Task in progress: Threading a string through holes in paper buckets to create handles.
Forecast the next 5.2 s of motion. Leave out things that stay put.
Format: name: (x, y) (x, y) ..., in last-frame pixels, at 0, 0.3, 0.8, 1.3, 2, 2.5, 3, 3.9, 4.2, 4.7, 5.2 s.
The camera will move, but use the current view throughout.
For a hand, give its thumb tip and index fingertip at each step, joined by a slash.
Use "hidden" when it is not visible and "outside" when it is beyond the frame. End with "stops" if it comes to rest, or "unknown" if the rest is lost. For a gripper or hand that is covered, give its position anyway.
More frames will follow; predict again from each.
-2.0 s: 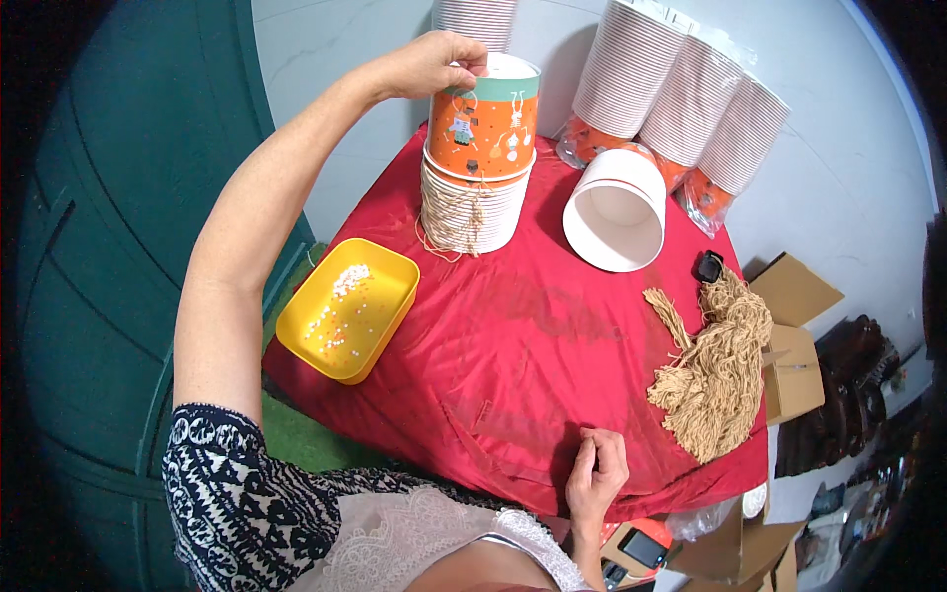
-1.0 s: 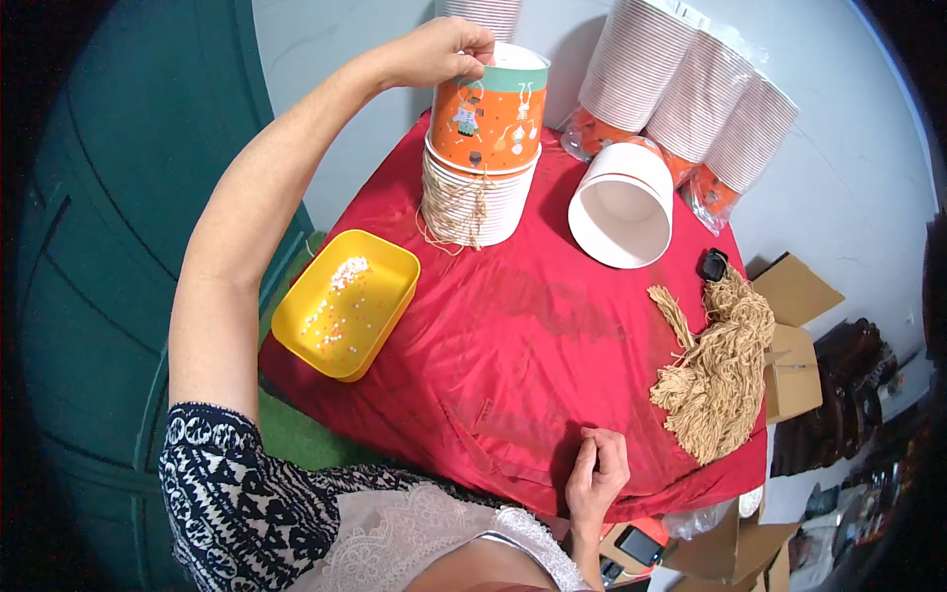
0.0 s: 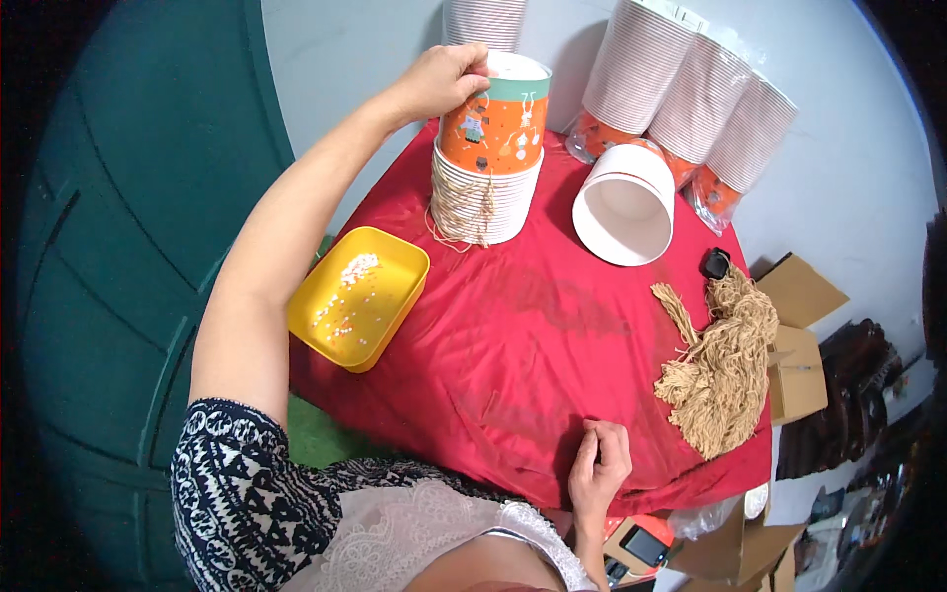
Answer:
orange paper bucket with white inside: (623, 216) (623, 216) (623, 216) (623, 216) (616, 212) (618, 213) (628, 236) (528, 355) stops
left hand: (484, 80)/(474, 76) (480, 93)/(488, 80) outside (603, 464)/(650, 451) (561, 205)/(550, 197) (568, 203)/(562, 205) (577, 224)/(585, 203) (502, 415)/(493, 406) (488, 421)/(496, 408) (407, 417)/(416, 412) (396, 410)/(408, 411)
right hand: (595, 434)/(591, 428) (593, 432)/(588, 427) (571, 412)/(569, 404) (583, 344)/(586, 338) (648, 248)/(662, 249) (653, 245)/(659, 248) (660, 276)/(662, 262) (654, 335)/(632, 344) (719, 382)/(715, 382) (691, 352)/(692, 347) (675, 339)/(676, 342)

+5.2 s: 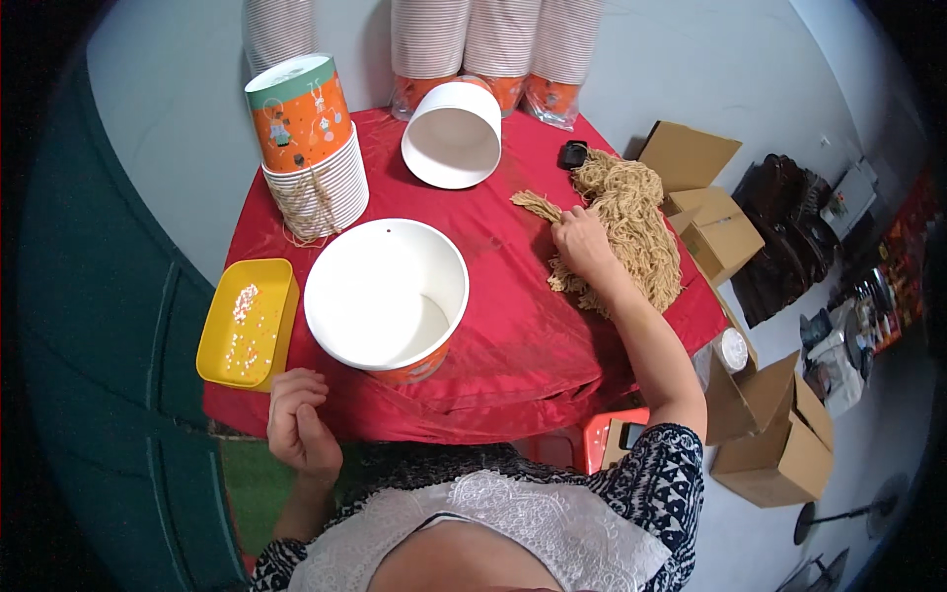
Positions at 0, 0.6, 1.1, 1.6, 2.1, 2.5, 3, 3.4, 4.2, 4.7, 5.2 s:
orange paper bucket with white inside: (388, 299) (388, 299) (388, 299) (388, 299) (388, 299) (388, 299) (407, 314) (409, 315) (408, 314) (399, 296) (395, 298)
single piece of tan string: hidden (546, 301) (529, 328) (509, 344) (508, 357) (511, 349) (517, 347) (518, 344) (515, 345) (516, 343) (525, 329)
left hand: (305, 401)/(319, 399) (314, 411)/(327, 408) (411, 410)/(416, 384) (429, 401)/(426, 400) (422, 403)/(408, 419) (336, 383)/(337, 382) (387, 378)/(390, 369) (380, 379)/(381, 358) (376, 365)/(387, 346) (424, 361)/(440, 358) (425, 357)/(417, 365)
right hand: (561, 237)/(564, 239) (510, 349)/(505, 344) (473, 381)/(470, 331) (445, 401)/(439, 370) (430, 418)/(432, 410) (451, 402)/(453, 402) (470, 395)/(479, 405) (462, 388)/(483, 408) (454, 378)/(473, 398) (447, 369)/(462, 385) (468, 375)/(465, 332)

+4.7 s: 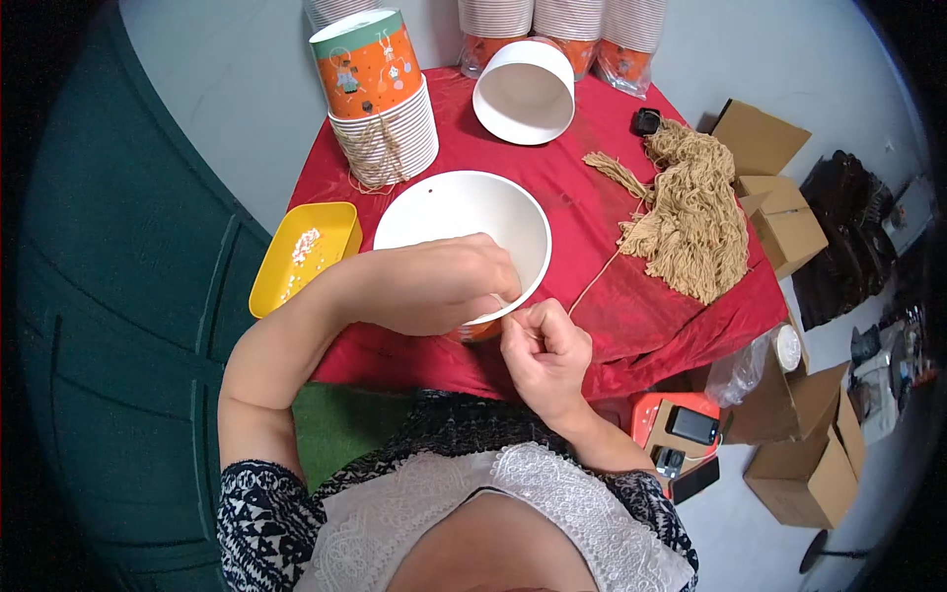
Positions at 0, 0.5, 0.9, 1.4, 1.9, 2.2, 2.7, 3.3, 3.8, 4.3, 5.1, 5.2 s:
orange paper bucket with white inside: (466, 237) (462, 239) (445, 204) (435, 179) (449, 187) stops
single piece of tan string: (582, 297) (593, 283) (611, 260) (563, 296) (565, 292) (567, 293) (567, 294) (578, 288) (501, 308) (518, 314) stops
left hand: (486, 306)/(502, 305) (487, 303)/(478, 311) (476, 271)/(469, 276) (465, 229)/(461, 232) (478, 242)/(473, 247) (484, 237)/(475, 246) (491, 233)/(494, 244) (500, 250)/(498, 250) (499, 246)/(495, 245) (495, 251)/(491, 250) stops
right hand: (508, 319)/(522, 337) (530, 325)/(531, 279) (516, 284)/(525, 267) (497, 237)/(500, 223) (503, 249)/(496, 230) (503, 245)/(499, 229) (508, 245)/(500, 225) (525, 249)/(534, 251) (517, 301)/(535, 296) (512, 243)/(506, 224) (508, 245)/(511, 239) (509, 244)/(512, 239)

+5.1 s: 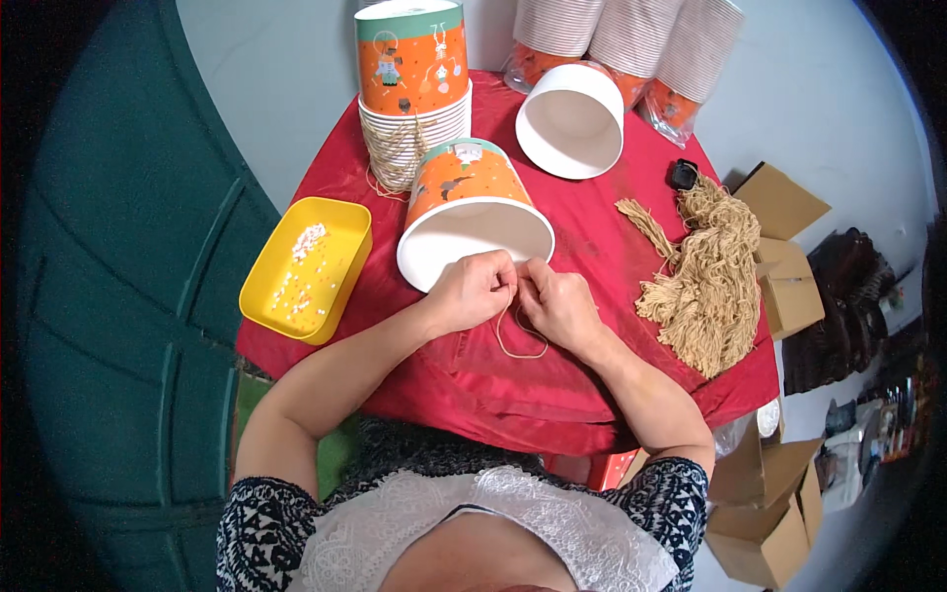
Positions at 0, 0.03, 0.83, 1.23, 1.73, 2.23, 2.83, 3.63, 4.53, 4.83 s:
left hand: (507, 289)/(504, 287) (507, 289)/(504, 287) (502, 282)/(498, 282) (505, 280)/(501, 281) (504, 282)/(502, 279) (503, 280)/(509, 273) (500, 275)/(499, 269) (504, 281)/(497, 276) (499, 273)/(488, 276) (509, 276)/(501, 282)
right hand: (524, 283)/(527, 278) (525, 283)/(528, 278) (522, 287)/(526, 282) (518, 291)/(520, 288) (521, 275)/(522, 267) (522, 275)/(522, 266) (525, 272)/(521, 258) (520, 283)/(523, 279) (529, 300)/(525, 288) (528, 304)/(523, 289)

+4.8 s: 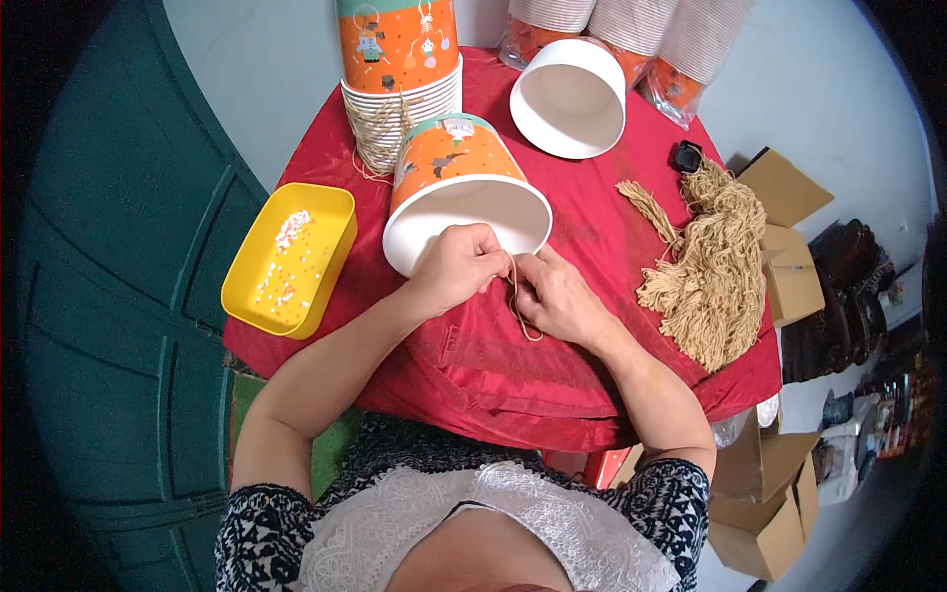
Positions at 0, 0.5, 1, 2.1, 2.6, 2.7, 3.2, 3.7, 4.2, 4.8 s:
single piece of tan string: (527, 334) (525, 329) (524, 327) (531, 322) (538, 326) (538, 325) (535, 324) (518, 258) (539, 327) (538, 322)
right hand: (524, 291)/(519, 274) (524, 280)/(517, 272) (533, 262)/(533, 261) (529, 268)/(524, 252) (528, 276)/(528, 251) (527, 276)/(526, 248) (527, 273)/(526, 262) (517, 270)/(518, 253) (514, 274)/(515, 257) (512, 272)/(514, 260)

